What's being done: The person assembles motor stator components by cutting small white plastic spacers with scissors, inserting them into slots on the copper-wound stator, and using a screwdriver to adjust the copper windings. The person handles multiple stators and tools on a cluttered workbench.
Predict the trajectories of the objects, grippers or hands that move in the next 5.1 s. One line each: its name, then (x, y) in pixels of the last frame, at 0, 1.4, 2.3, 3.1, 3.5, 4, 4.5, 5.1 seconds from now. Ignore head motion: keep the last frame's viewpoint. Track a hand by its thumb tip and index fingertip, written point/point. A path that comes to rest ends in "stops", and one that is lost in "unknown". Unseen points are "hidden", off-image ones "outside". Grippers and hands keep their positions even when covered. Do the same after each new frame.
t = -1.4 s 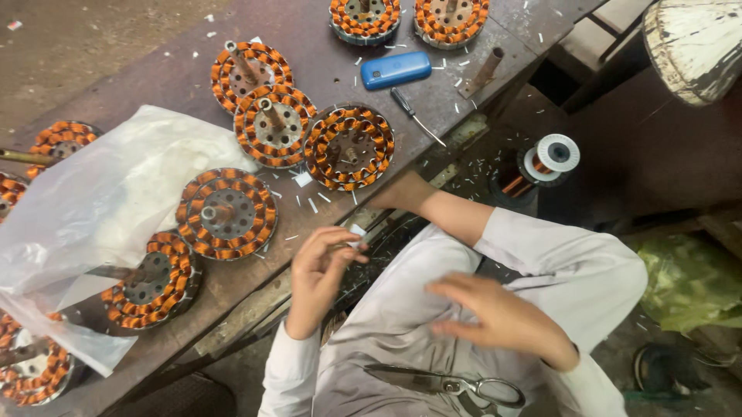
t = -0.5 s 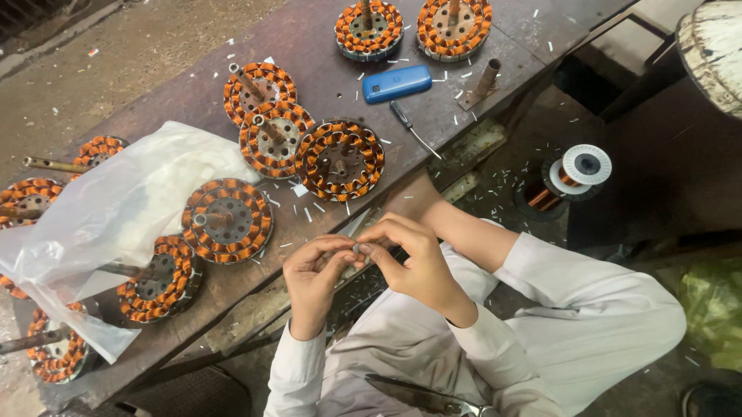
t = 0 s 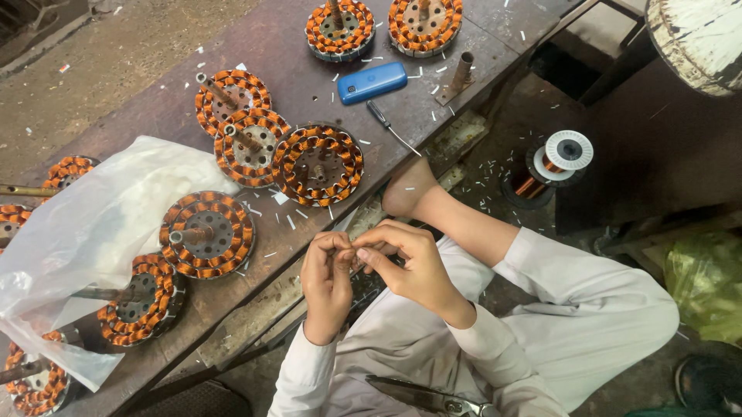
small white plastic spacer: hidden hidden hidden (362, 242) (368, 233) (375, 222) (381, 221) (371, 222)
copper-wound stator with shaft: (318, 166) (318, 166) (318, 166) (318, 166) (318, 166) (318, 166) (329, 181) (328, 181)
left hand: (349, 248)/(347, 247) (358, 247)/(356, 237) (361, 252)/(360, 241) (357, 246)/(355, 242) (358, 248)/(356, 242) (303, 186)/(286, 175) (332, 172)/(316, 155) (328, 182)/(315, 169)
right hand: (364, 254)/(358, 245) (363, 239)/(361, 234) (374, 241)/(368, 232) (372, 244)/(367, 235) (368, 233)/(369, 231) (378, 230)/(382, 220) (383, 226)/(385, 216) (373, 227)/(375, 217)

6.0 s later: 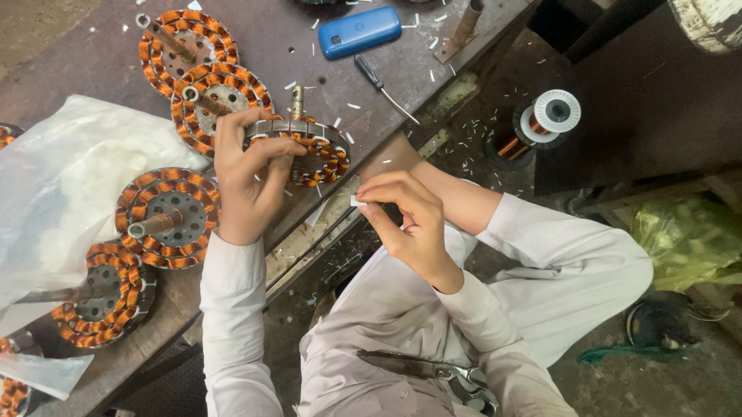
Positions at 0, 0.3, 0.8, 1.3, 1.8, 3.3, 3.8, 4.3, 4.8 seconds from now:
copper-wound stator with shaft: (298, 147) (300, 152) (299, 157) (301, 160) (294, 160) (287, 147) (281, 149) stops
black-handled screwdriver: (384, 90) (384, 90) (384, 90) (384, 90) (384, 90) (384, 90) (384, 90) (383, 100) (395, 108)
left hand: (287, 153)/(293, 146) (288, 155)/(281, 143) (286, 163)/(286, 153) (295, 160)/(283, 153) (299, 163)/(264, 144) (310, 165)/(280, 131) (306, 164)/(277, 127) (306, 161)/(274, 126) (301, 153)/(272, 118)
right hand: (362, 206)/(362, 198) (365, 205)/(365, 198) (369, 207)/(369, 203) (372, 207)/(372, 201) (369, 212)/(373, 201) (391, 269)/(401, 288) (391, 112)/(395, 104) (387, 102)/(396, 103) (396, 112)/(402, 106)

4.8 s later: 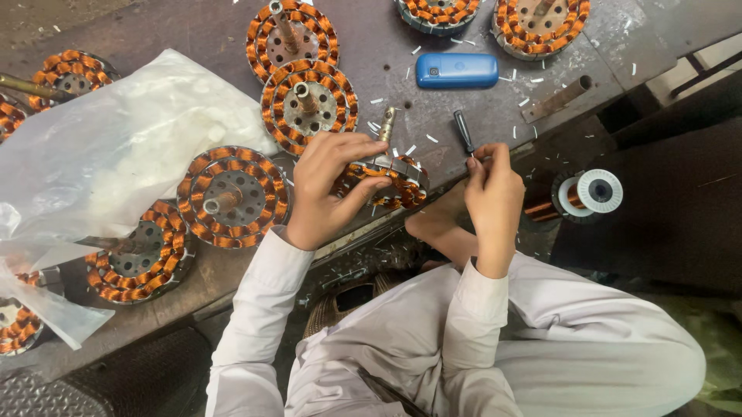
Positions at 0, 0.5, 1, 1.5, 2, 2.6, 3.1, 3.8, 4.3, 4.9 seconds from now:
black-handled screwdriver: (472, 153) (543, 215) (441, 241) (417, 247) (431, 248) (448, 247) (449, 234) (451, 232) (455, 232) (445, 244)
left hand: (390, 183)/(378, 144) (391, 184)/(378, 147) (391, 184)/(379, 147) (391, 184)/(380, 147) (395, 189)/(384, 152) stops
right hand: (472, 157)/(480, 154) (508, 232)/(536, 191) (421, 227)/(437, 212) (403, 224)/(421, 223) (422, 224)/(452, 209) (431, 227)/(470, 213) (430, 220)/(464, 200) (430, 223)/(452, 212) (431, 221)/(442, 205) (420, 229)/(454, 225)

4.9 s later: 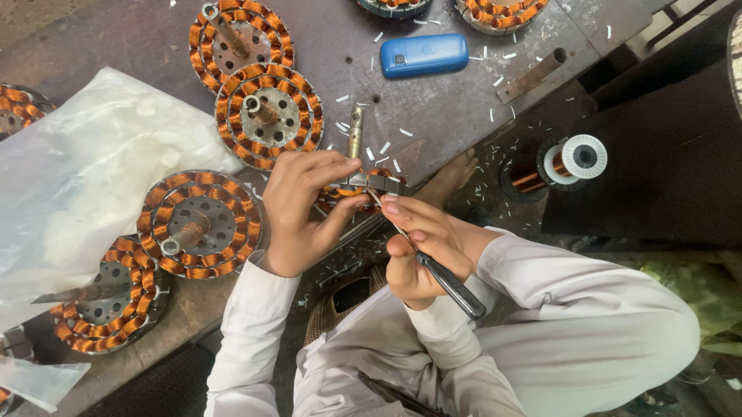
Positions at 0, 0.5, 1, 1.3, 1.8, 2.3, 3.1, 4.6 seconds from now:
black-handled screwdriver: (422, 254) (466, 233) (417, 126) (411, 121) stops
left hand: (369, 198)/(350, 164) (367, 196)/(347, 166) (366, 200)/(345, 188) (364, 196)/(342, 185) (373, 200)/(352, 191) (367, 197)/(347, 188) (371, 204)/(354, 193) (372, 204)/(358, 198)
right hand: (394, 240)/(429, 232) (439, 228)/(459, 214) (410, 134)/(411, 118) (444, 266)/(440, 245) outside (397, 208)/(395, 204) (389, 216)/(393, 212) (388, 205)/(379, 201)

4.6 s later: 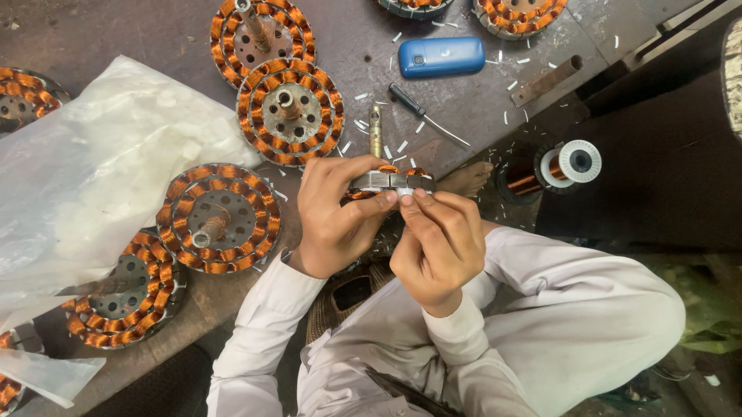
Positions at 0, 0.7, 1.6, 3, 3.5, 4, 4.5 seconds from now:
copper-wound stator with shaft: (381, 185) (382, 186) (383, 199) (397, 190) (401, 192) (387, 195) (388, 211)
left hand: (398, 199)/(390, 194) (404, 206)/(374, 156) (400, 209)/(380, 181) (397, 191)/(395, 169) (390, 198)/(394, 170) (381, 199)/(384, 174) (382, 222)/(387, 195)
right hand: (415, 201)/(410, 197) (406, 218)/(403, 159) (380, 225)/(402, 188) (418, 173)/(415, 187) (415, 182)/(413, 194) (404, 190)/(404, 188) (417, 165)/(428, 126)

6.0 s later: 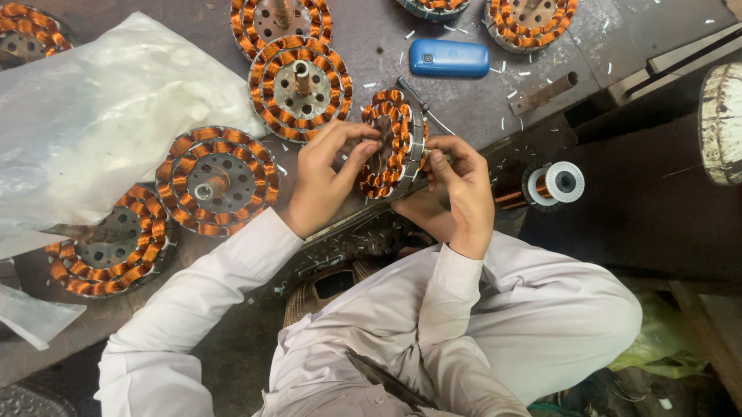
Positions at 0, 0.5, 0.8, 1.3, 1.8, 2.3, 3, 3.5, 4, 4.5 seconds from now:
copper-wound stator with shaft: (392, 145) (386, 150) (388, 172) (372, 183) (371, 185) (384, 176) (405, 159) stops
left hand: (371, 146)/(372, 134) (364, 143)/(366, 142) (371, 176)/(376, 168) (364, 174)/(380, 155) (367, 162)/(392, 161) (365, 155)/(376, 154) (362, 141)/(376, 130) (377, 159)/(378, 127) (373, 151)/(369, 118) (376, 147)/(370, 112)
right hand: (432, 152)/(427, 147) (450, 167)/(457, 158) (441, 195)/(448, 188) (420, 231)/(420, 198) (421, 234)/(403, 197) (447, 208)/(437, 190) (430, 195)/(428, 184) (424, 173)/(423, 147) (475, 149)/(483, 142) (471, 156)/(477, 154)

